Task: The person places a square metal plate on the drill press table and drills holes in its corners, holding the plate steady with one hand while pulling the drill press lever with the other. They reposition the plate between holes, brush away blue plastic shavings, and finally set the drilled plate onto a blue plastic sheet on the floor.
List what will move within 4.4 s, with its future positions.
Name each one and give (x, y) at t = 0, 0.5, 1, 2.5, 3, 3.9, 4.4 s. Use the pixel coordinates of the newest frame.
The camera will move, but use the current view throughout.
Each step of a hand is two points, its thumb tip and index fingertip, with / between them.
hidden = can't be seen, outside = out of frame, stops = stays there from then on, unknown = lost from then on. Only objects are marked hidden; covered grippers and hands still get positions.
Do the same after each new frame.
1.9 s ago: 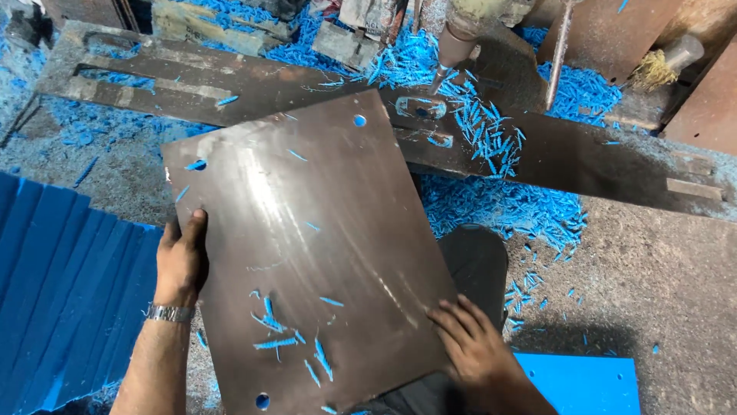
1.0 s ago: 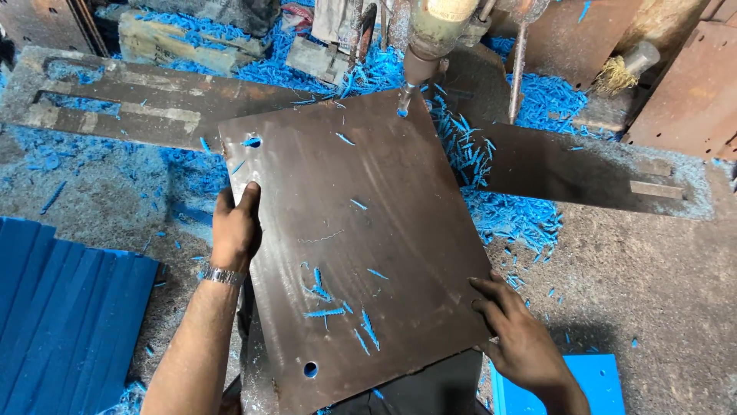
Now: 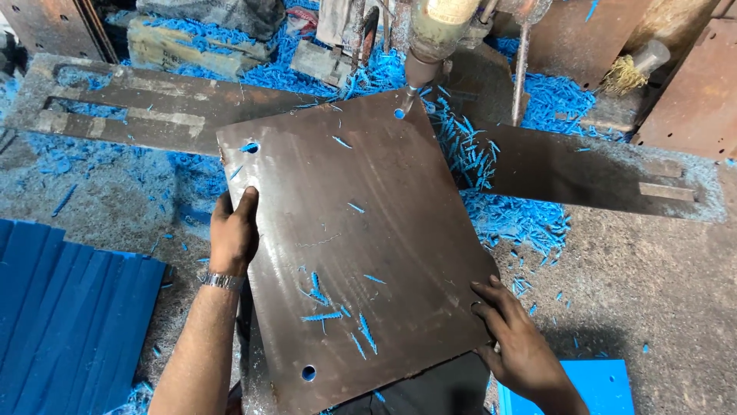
square brown metal plate: (350, 248) (349, 247) (349, 255) (365, 256) stops
drill press feed lever: (524, 55) (524, 55) (524, 55) hidden (575, 77) (565, 88) (555, 96)
left hand: (249, 194)/(243, 193) (248, 195)/(239, 193) (304, 196)/(282, 165) (413, 146)/(372, 97) stops
right hand: (478, 349)/(475, 308) (478, 353)/(474, 315) (476, 360)/(473, 325) unknown

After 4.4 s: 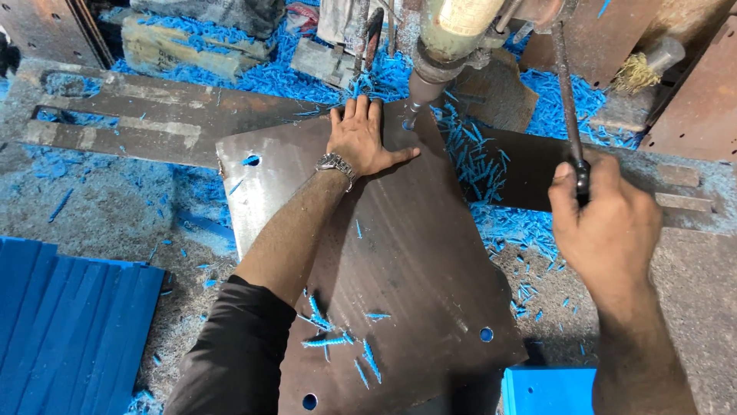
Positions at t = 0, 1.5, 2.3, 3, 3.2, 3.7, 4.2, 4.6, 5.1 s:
drill press feed lever: (570, 106) (560, 109) (549, 107) (542, 105) (541, 112) (541, 106) (531, 106) (531, 106) (519, 105)
right hand: (568, 168)/(584, 164) (549, 177)/(564, 175) (529, 175)/(546, 171) (519, 174)/(535, 169) (520, 171)/(534, 169) (512, 171)/(530, 167) (503, 167)/(522, 164) (499, 165)/(518, 164) (489, 160)/(507, 163)

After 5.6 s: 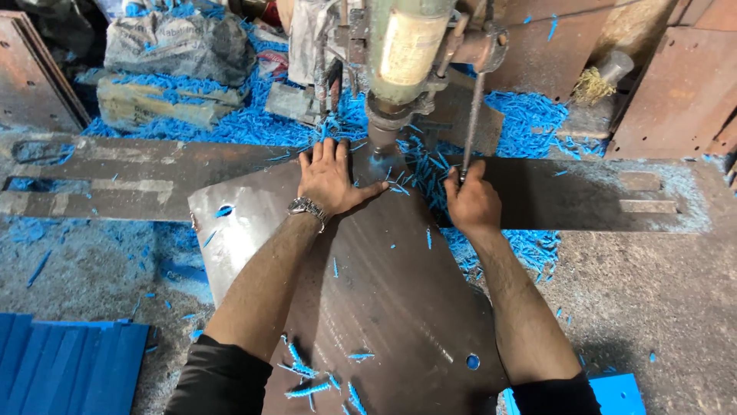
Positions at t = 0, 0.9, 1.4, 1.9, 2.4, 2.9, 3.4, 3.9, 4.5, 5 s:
drill press feed lever: (473, 121) (465, 116) (462, 115) (460, 121) (458, 123) (456, 121) (455, 115) (459, 106) stops
left hand: (380, 186)/(343, 142) (380, 190)/(344, 145) (378, 191)/(343, 145) (378, 195)/(343, 149) (379, 197)/(344, 151) (378, 200)/(345, 154) (379, 201)/(345, 154) stops
right hand: (450, 175)/(470, 174) (445, 160)/(463, 161) (441, 153)/(459, 152) (437, 153)/(457, 152) (435, 148)/(460, 143) (434, 142)/(459, 137) (435, 128)/(463, 122) (439, 122)/(461, 108) (443, 121)/(448, 124) (464, 108)/(468, 103)

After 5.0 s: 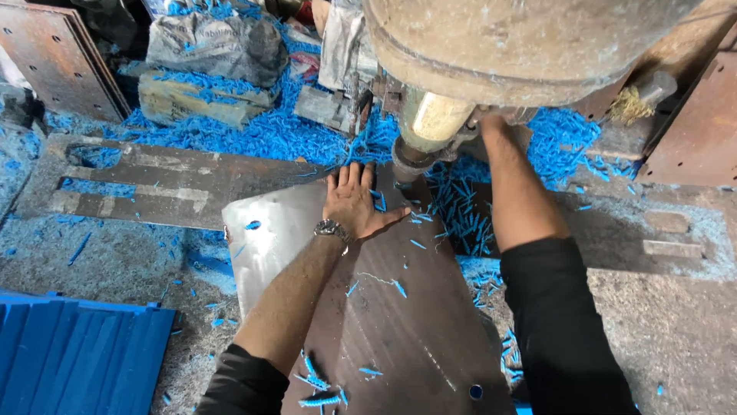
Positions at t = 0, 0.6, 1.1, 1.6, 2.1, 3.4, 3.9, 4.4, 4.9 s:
square brown metal plate: (362, 319) (363, 314) (363, 313) (369, 298) (380, 285) (392, 341) (429, 354) (691, 348) (646, 323)
drilled blue plastic sheets: hidden hidden hidden hidden hidden hidden hidden (359, 336) (405, 369)
drill press feed lever: (493, 115) (514, 176) (526, 132) (622, 36) stops
left hand: (405, 216)/(373, 164) (407, 210)/(374, 159) (405, 209)/(372, 159) (305, 189)/(278, 181) (290, 194)/(258, 185) (255, 318)/(241, 320) (256, 315)/(243, 315) (492, 301)/(470, 297) (505, 353)/(495, 328)
right hand: (495, 114)/(500, 109) (489, 228)/(501, 240) (553, 146)/(580, 106) (431, 413)/(428, 406) (466, 367)/(460, 374) (528, 329)/(528, 333) (615, 329)/(597, 298) unknown

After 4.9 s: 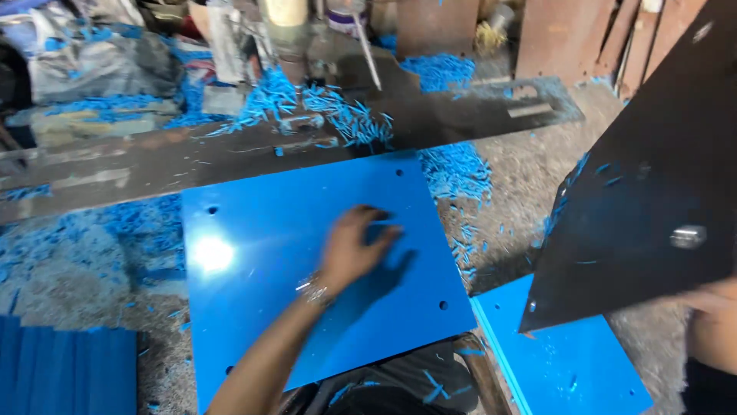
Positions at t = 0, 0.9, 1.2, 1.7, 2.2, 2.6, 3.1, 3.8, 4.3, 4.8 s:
square brown metal plate: (501, 173) (483, 178) (473, 167) (471, 174) stops
drilled blue plastic sheets: (322, 277) (301, 272) (299, 271) (303, 281) (324, 289) (431, 345) outside outside (515, 406) (525, 412)
left hand: (394, 229)/(386, 216) (239, 278)/(216, 256) (226, 282)/(203, 261) (169, 331)/(163, 340) (190, 305)/(185, 326) (356, 287)/(336, 280) (443, 331)/(415, 335) (434, 346)/(426, 333) (436, 351)/(435, 334) (425, 349)/(423, 346)

